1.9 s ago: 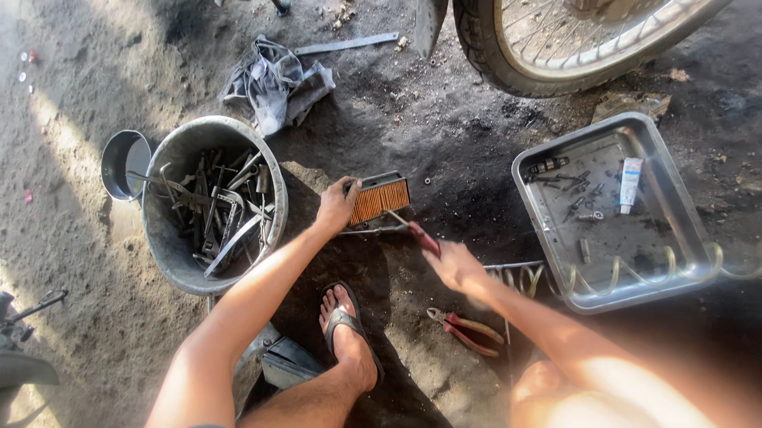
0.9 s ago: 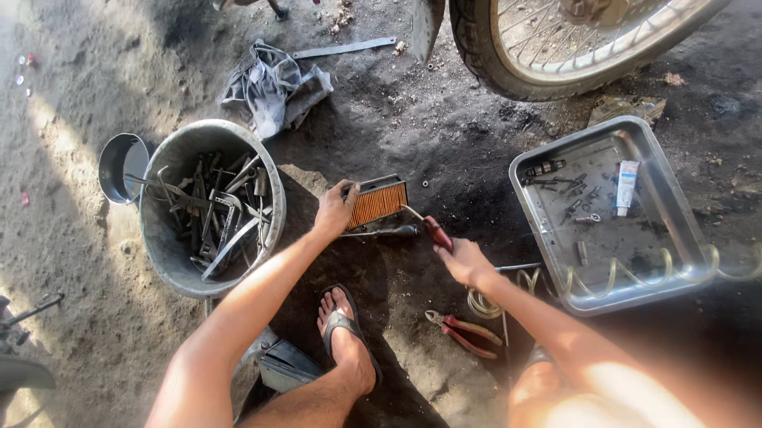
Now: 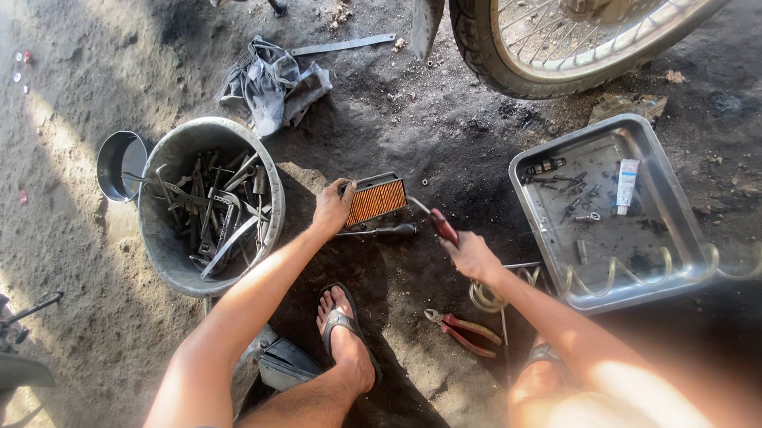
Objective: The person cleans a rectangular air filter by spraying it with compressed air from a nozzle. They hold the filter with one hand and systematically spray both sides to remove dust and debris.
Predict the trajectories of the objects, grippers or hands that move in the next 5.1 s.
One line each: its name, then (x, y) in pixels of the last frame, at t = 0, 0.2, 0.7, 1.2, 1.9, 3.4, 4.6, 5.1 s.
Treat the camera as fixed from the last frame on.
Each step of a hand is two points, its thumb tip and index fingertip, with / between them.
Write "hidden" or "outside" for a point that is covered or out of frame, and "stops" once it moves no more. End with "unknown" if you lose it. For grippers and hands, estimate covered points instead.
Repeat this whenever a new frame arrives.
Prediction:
rectangular air filter with orange pleats: (374, 200) (374, 200) (373, 199) (375, 201) (375, 203) (308, 226) (355, 266) (336, 257)
red air blow gun with coiled hose: (444, 226) (444, 213) (435, 230) (421, 218) (417, 232) (455, 232) (409, 266) (385, 276)
left hand: (354, 183)/(355, 186) (354, 182)/(356, 184) (354, 184)/(356, 186) (357, 184)/(358, 185) (374, 204)/(360, 193) (288, 243)/(296, 222) (347, 283)/(338, 270) (326, 265)/(326, 258)
right hand: (442, 247)/(445, 260) (442, 234)/(448, 244) (432, 252)/(441, 262) (419, 240)/(426, 250) (407, 257)/(415, 271) (451, 252)/(457, 263) (406, 284)/(413, 273) (388, 294)/(393, 285)

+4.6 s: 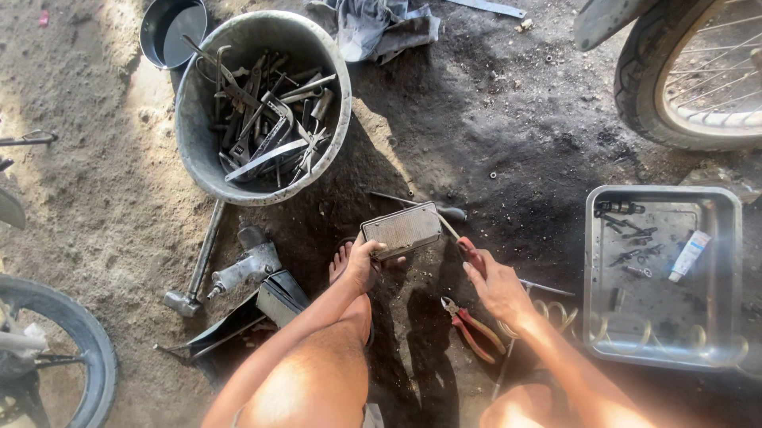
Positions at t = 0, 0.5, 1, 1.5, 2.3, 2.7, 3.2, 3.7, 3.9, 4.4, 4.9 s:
rectangular air filter with orange pleats: (401, 231) (395, 214) (403, 211) (405, 205) (409, 191) (418, 197) (412, 197) (417, 203) (420, 205) stops
red air blow gun with coiled hose: (470, 252) (441, 253) (431, 269) (443, 254) (448, 254) (448, 250) (456, 253) (486, 235) (483, 239) (467, 244) (475, 238)
left hand: (388, 244)/(381, 228) (384, 219)/(382, 212) (374, 214)/(374, 219) (380, 204)/(389, 207) (376, 197)/(392, 195) (379, 199)/(399, 202) (375, 198)/(397, 200) (382, 202)/(397, 204) (387, 204)/(398, 206) (394, 213)/(405, 213) (391, 220)/(404, 216)
right hand: (464, 268)/(468, 260) (441, 272)/(443, 264) (434, 282)/(430, 266) (448, 277)/(448, 267) (444, 273)/(447, 265) (441, 269)/(446, 261) (453, 271)/(457, 262) (482, 248)/(486, 243) (475, 249)/(480, 244) (461, 260)/(463, 254) (469, 253)/(472, 252)

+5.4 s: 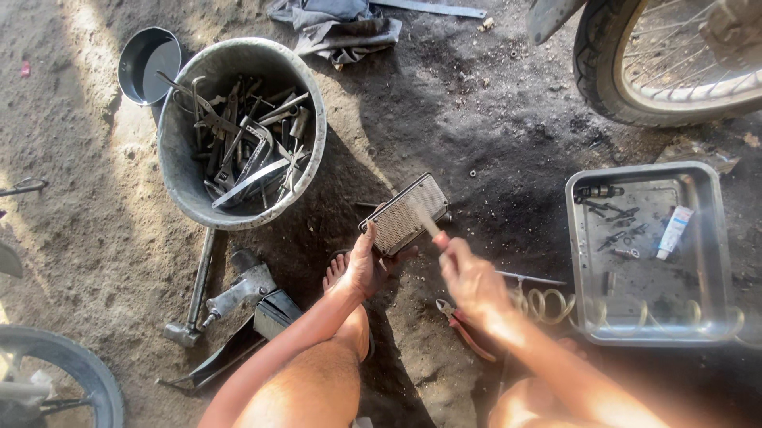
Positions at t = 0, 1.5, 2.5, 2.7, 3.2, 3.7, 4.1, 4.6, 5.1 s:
rectangular air filter with orange pleats: (405, 215) (401, 221) (399, 237) stops
red air blow gun with coiled hose: (444, 245) (424, 267) (434, 278) (441, 274) (450, 279) (457, 284) (462, 279) (447, 275) (444, 267)
left hand: (368, 226)/(387, 226) (378, 209)/(381, 212) (391, 232)/(377, 220) (382, 235)/(371, 220) (381, 233)/(369, 221) (383, 232)/(369, 219) stops
right hand: (442, 264)/(443, 259) (434, 283)/(427, 255) (442, 300)/(442, 278) (447, 297)/(447, 275) (456, 298)/(457, 281) (466, 304)/(466, 284) (468, 298)/(470, 283) (451, 296)/(452, 281) (447, 290)/(451, 271)

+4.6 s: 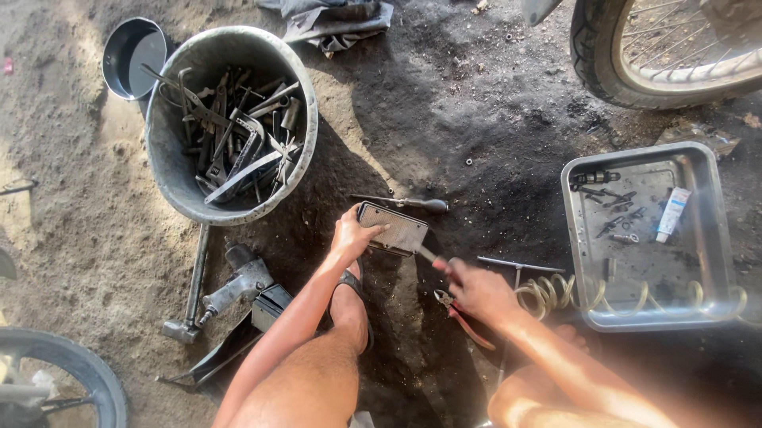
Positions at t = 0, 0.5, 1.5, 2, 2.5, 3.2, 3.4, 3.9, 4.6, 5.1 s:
red air blow gun with coiled hose: (444, 266) (442, 258) (426, 253) (428, 253) (454, 274) (430, 256) (427, 259) (444, 258) (452, 281) (458, 284)
left hand: (378, 224)/(360, 209) (383, 227)/(362, 210) (373, 206)/(378, 216) (376, 210)/(380, 218) (377, 209)/(380, 222) (377, 208)/(381, 214) (376, 209)/(383, 213) (377, 213)/(379, 217) (372, 210)/(375, 216) (376, 217)/(375, 222)
right hand: (449, 287)/(449, 271) (445, 282)/(448, 262) (435, 268)/(434, 249) (433, 266)/(430, 247) (462, 294)/(460, 272) (432, 272)/(432, 260) (428, 274)/(431, 266) (447, 275)/(449, 261) (457, 298)/(457, 281) (462, 301)/(463, 289)

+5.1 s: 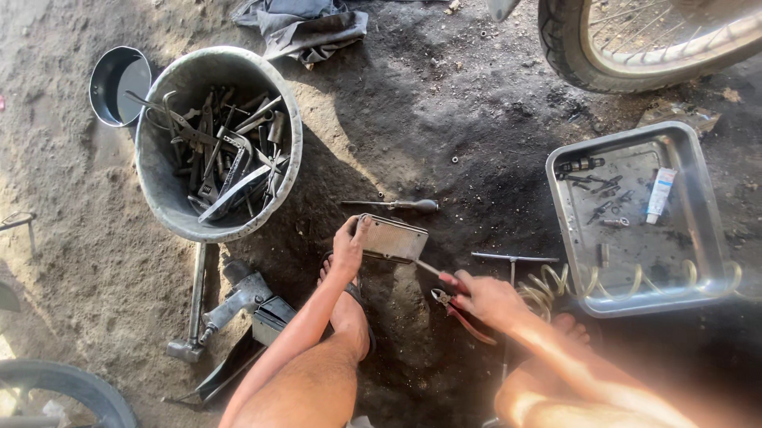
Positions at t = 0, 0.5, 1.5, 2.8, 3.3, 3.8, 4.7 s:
rectangular air filter with orange pleats: (392, 238) (441, 230) (384, 228) (377, 214) (368, 212) (384, 224) (363, 201)
red air blow gun with coiled hose: (452, 281) (481, 210) (427, 237) (430, 254) (443, 247) (437, 228) (446, 251)
left hand: (367, 219)/(368, 224) (432, 297)/(437, 285) (352, 206)/(387, 192) (351, 180)/(372, 175) (341, 181)/(359, 174) (360, 185)/(383, 188) (327, 167)/(362, 164)
right hand: (457, 298)/(458, 285) (451, 223)/(460, 214) (420, 249)/(436, 256) (416, 273)/(429, 277) (429, 264)/(451, 276) (426, 245)/(446, 253) (441, 268)/(459, 271)

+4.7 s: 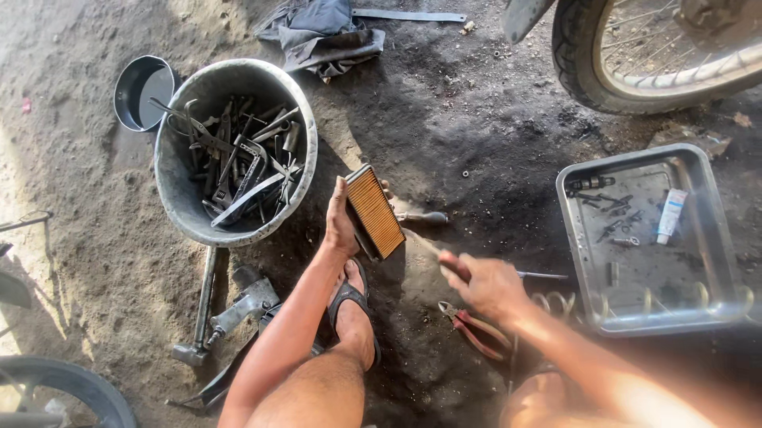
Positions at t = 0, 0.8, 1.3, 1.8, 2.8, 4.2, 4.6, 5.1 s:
rectangular air filter with orange pleats: (374, 213) (390, 227) (378, 218) (357, 209) (397, 263) (383, 244) (385, 248) (389, 260)
red air blow gun with coiled hose: (454, 264) (443, 256) (434, 291) (466, 267) (463, 261) (443, 292) (444, 275) (462, 273)
left hand: (340, 179)/(373, 176) (385, 192)/(400, 182) (355, 182)/(382, 176) (296, 197)/(333, 163) (396, 245)/(407, 234) (372, 222)/(371, 202) (364, 224)/(377, 203) (353, 218)/(387, 206)
right hand: (448, 281)/(467, 284) (431, 274)/(452, 280) (429, 308)/(449, 312) (451, 279)/(463, 297) (453, 268)/(470, 284) (440, 306)/(450, 321) (431, 288)/(449, 314) (443, 278)/(457, 302)

